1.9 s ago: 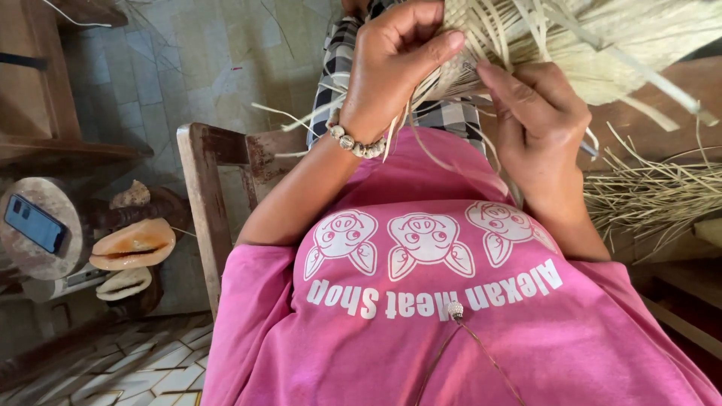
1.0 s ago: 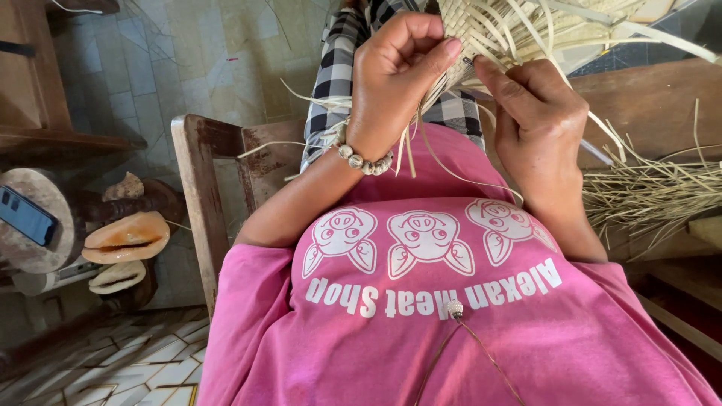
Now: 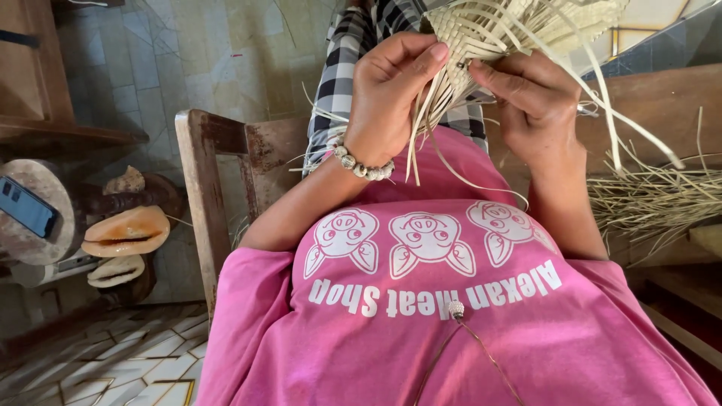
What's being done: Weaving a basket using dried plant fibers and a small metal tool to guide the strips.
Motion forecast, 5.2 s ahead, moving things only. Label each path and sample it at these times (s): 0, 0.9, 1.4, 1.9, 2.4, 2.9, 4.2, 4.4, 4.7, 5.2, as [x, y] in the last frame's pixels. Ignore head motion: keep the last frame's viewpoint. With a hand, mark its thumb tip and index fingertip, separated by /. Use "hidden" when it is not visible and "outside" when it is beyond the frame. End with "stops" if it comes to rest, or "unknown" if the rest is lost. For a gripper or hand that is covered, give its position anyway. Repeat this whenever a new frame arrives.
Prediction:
partly woven straw basket: [502, 32] [498, 29] [497, 28] [490, 29] [484, 30] [498, 36] [522, 32] [518, 28] [509, 27] [523, 45]
thin metal weaving tool: [585, 111] [576, 136] hidden hidden hidden hidden [583, 148] [614, 140] [616, 124] [603, 126]
left hand: [442, 53]/[444, 47] [436, 53]/[443, 47] [439, 51]/[441, 45] [440, 59]/[440, 52] [439, 61]/[437, 56] [443, 67]/[439, 65] [458, 68]/[448, 67] [456, 66]/[449, 63] [458, 73]/[447, 72] [458, 87]/[453, 68]
right hand: [504, 70]/[475, 67] [490, 78]/[478, 63] [504, 73]/[481, 63] [491, 73]/[470, 66] [481, 70]/[460, 67] [472, 82]/[470, 76] [501, 86]/[485, 69] [507, 82]/[480, 83] [503, 83]/[478, 84] [502, 93]/[471, 97]

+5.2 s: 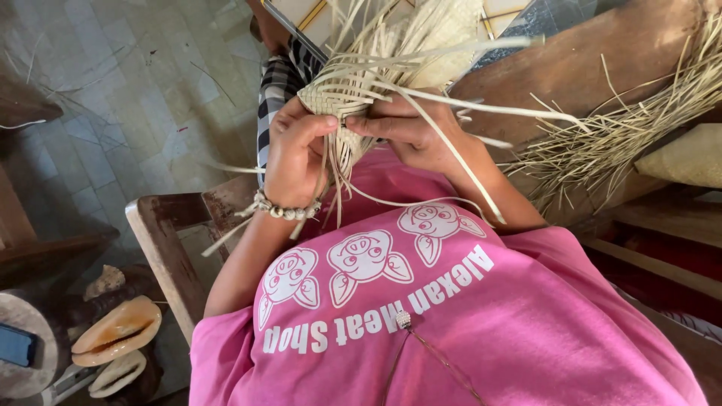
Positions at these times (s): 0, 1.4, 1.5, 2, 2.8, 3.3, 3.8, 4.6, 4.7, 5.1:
partly woven straw basket: [378, 70] [351, 81] [345, 83] [344, 88] [328, 91] [333, 86] [347, 90] [344, 77] stops
thin metal weaving tool: [464, 117] hidden hidden hidden [456, 142] hidden hidden hidden hidden hidden
left hand: [342, 118]/[334, 103] [337, 137]/[322, 131] [331, 136]/[313, 141] [335, 135]/[315, 145] [318, 129]/[295, 146] [303, 130]/[300, 156] [303, 131]/[297, 160] [325, 131]/[297, 151] [329, 134]/[299, 151] [318, 141]/[319, 131]
right hand: [373, 115]/[349, 126] [360, 126]/[356, 117] [360, 127]/[353, 119] [359, 123]/[345, 124] [342, 120]/[329, 124] [342, 127]/[333, 126] [350, 129]/[339, 137] [352, 124]/[341, 130] [349, 124]/[341, 130] [347, 126]/[349, 127]

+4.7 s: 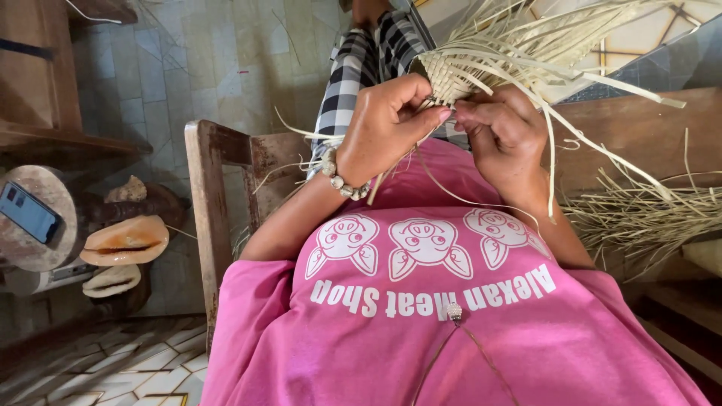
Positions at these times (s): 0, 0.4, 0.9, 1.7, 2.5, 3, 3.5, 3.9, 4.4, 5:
partly woven straw basket: [491, 59] [499, 58] [486, 65] [487, 65] [480, 72] [480, 64] [484, 58] [461, 55] [447, 43] [503, 67]
thin metal weaving tool: hidden hidden hidden hidden hidden hidden [566, 148] [579, 170] [567, 162] [551, 153]
left hand: [448, 110]/[413, 117] [446, 112]/[458, 101] [439, 122]/[444, 115] [432, 106]/[434, 103] [437, 105]/[428, 88] [429, 78]/[408, 106] [446, 67]/[403, 90] [420, 54]/[412, 75] [409, 45]/[400, 76] [445, 101]/[435, 68]
right hand: [467, 108]/[461, 111] [474, 107]/[475, 109] [459, 109]/[459, 105] [465, 110]/[468, 111] [458, 118]/[463, 116] [474, 110]/[460, 99] [481, 103]/[463, 92] [512, 106]/[490, 81] [518, 142]/[521, 135] [472, 103]/[461, 86]

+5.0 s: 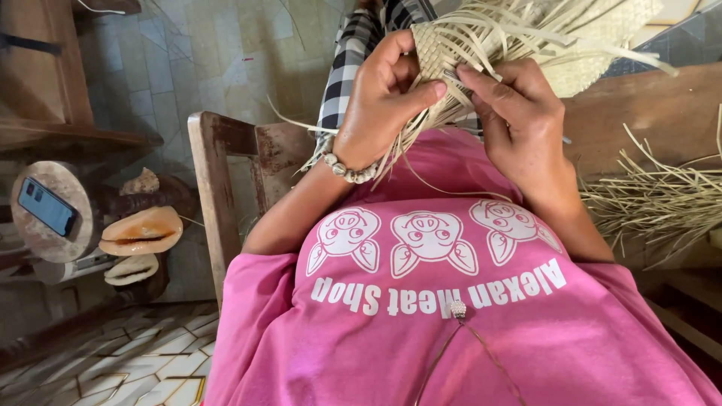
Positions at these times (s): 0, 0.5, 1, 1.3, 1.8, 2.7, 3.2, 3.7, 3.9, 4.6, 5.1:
partly woven straw basket: [513, 47] [512, 49] [497, 52] [499, 50] [484, 46] [484, 48] [480, 48] [492, 49] [490, 49] [480, 54] [472, 49]
thin metal weaving tool: [566, 141] [570, 143] [573, 145] [580, 148] [549, 150] [556, 144] [545, 144] [549, 129] [546, 135] [544, 141] hidden
left hand: [450, 87]/[438, 51] [442, 85]/[417, 92] [436, 75]/[419, 79] [433, 75]/[413, 84] [426, 73]/[417, 68] [414, 79]/[418, 70] [417, 78]/[423, 77] [426, 85]/[427, 87] [429, 87]/[428, 91] [423, 89]/[415, 104] [423, 96]/[413, 112]
right hand: [479, 88]/[468, 70] [483, 88]/[473, 73] [479, 98]/[462, 87] [485, 97]/[458, 86] [453, 88]/[452, 81] [448, 91]/[447, 88] [448, 92]/[449, 82] [467, 96]/[452, 91] [472, 91]/[455, 89] [472, 95]/[449, 95] [465, 97]/[448, 91]

